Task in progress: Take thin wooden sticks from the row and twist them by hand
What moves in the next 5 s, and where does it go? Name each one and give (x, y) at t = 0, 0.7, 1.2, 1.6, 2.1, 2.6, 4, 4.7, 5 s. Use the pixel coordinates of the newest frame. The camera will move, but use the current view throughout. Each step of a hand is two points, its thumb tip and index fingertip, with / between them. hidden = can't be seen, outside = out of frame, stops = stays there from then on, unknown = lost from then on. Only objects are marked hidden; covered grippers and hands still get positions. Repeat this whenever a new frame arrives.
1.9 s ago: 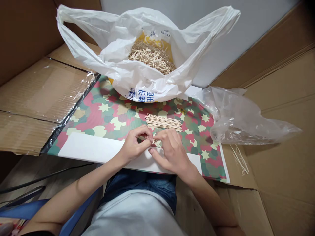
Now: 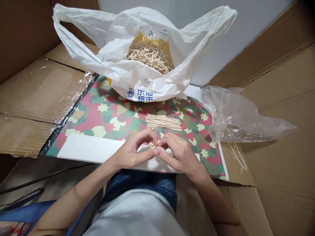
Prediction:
thin beige bendable stick: (153, 146) (149, 145) (151, 153) (152, 152) (153, 150) (156, 153) (160, 149) (155, 156) (158, 156)
left hand: (159, 151)/(157, 146) (157, 151)/(154, 149) (154, 153)/(150, 149) (150, 146)/(148, 150) (154, 147)/(147, 155) (153, 146)/(145, 159) (157, 150)/(160, 149) (152, 149)/(158, 153) (152, 150)/(159, 152)
right hand: (160, 147)/(161, 152) (159, 149)/(158, 155) (158, 150)/(159, 158) (160, 152)/(162, 157) (157, 152)/(159, 157) (165, 154)/(167, 163) (165, 152)/(163, 152) (159, 150)/(159, 157) (164, 150)/(162, 157)

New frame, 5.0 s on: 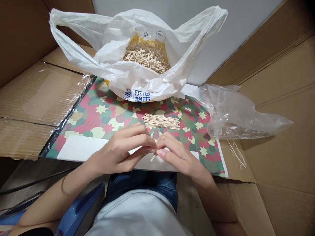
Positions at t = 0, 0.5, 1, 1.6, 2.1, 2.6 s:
thin beige bendable stick: (155, 154) (157, 153) (164, 160) (158, 138) hidden hidden
left hand: (150, 149)/(155, 151) (154, 157)/(153, 149) (156, 154)/(147, 168) (151, 142)/(152, 144) (129, 139)/(132, 140) (124, 143)/(126, 154)
right hand: (161, 149)/(159, 155) (164, 154)/(168, 163) (172, 160)/(177, 173) (166, 142)/(165, 147) (163, 97)/(164, 106) (172, 103)/(168, 104)

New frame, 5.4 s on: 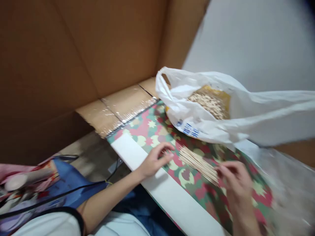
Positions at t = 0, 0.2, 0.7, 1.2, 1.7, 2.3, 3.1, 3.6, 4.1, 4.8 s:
thin beige bendable stick: hidden (220, 187) (185, 173) (186, 176) (185, 181) (184, 184) (184, 182) (184, 179) (183, 177) (186, 177)
left hand: (174, 155)/(175, 152) (177, 156)/(178, 156) (187, 169)/(184, 170) (187, 180)/(188, 172) (183, 170)/(185, 173) (185, 176)/(183, 175) (181, 172)/(184, 173) (183, 176)/(188, 175) (185, 177)/(187, 178) (184, 174)/(184, 174)
right hand: (225, 167)/(226, 169) (212, 168)/(214, 173) (195, 181)/(196, 179) (190, 176)/(192, 175) (185, 175)/(184, 174) (181, 181)/(181, 181) (182, 180)/(182, 181) (183, 179)/(183, 180) (183, 179)/(182, 179) (192, 179)/(190, 185)

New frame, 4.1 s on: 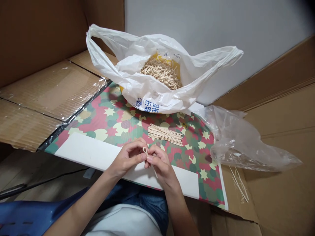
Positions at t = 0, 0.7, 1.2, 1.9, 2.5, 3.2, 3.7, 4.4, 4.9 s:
thin beige bendable stick: (147, 155) (150, 154) (151, 155) (155, 159) (155, 156) (158, 155) (155, 155) stops
left hand: (148, 155)/(150, 155) (147, 153)/(147, 153) (152, 158)/(151, 160) (154, 158)/(153, 161) (154, 157)/(152, 161) (158, 154)/(157, 156) (155, 158)/(154, 161) (154, 159)/(155, 160) (152, 158)/(153, 160)
right hand: (147, 158)/(147, 158) (157, 154)/(156, 159) (154, 154)/(152, 160) (159, 161)/(156, 166) (156, 159)/(157, 160) (158, 155)/(161, 158) (158, 158)/(159, 160) (159, 157)/(161, 164) (158, 157)/(158, 163)

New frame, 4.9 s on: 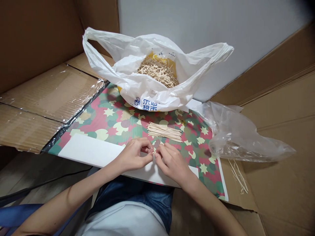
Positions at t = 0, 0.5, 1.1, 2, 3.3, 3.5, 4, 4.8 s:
left hand: (152, 154)/(153, 156) (152, 154)/(153, 156) (153, 150)/(153, 152) (153, 150)/(152, 152) (150, 155)/(150, 155) (151, 153)/(155, 149) (151, 151)/(152, 151) (151, 150)/(153, 151)
right hand: (158, 153)/(158, 158) (157, 153)/(158, 158) (156, 150)/(156, 153) (158, 150)/(160, 156) (158, 153)/(156, 155) (155, 155)/(153, 158) stops

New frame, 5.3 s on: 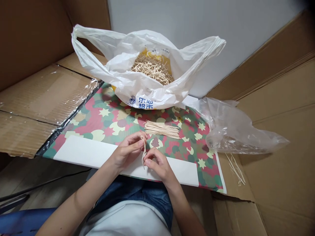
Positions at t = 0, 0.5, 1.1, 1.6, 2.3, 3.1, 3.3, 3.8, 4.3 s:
thin beige bendable stick: (144, 150) (151, 150) (154, 152) (155, 152) (156, 151) stops
left hand: (145, 143)/(143, 144) (149, 148)/(149, 150) (154, 151)/(152, 154) (156, 155)/(153, 156) (155, 149)/(155, 151) (155, 150)/(152, 154) (155, 152)/(154, 154) (152, 146)/(150, 150) (143, 145)/(142, 149)
right hand: (146, 160)/(145, 161) (155, 152)/(155, 155) (157, 152)/(157, 156) (158, 155)/(157, 160) (156, 151)/(160, 155) (159, 150)/(158, 156) (159, 149)/(159, 155) (161, 148)/(160, 153) (173, 154)/(172, 158)

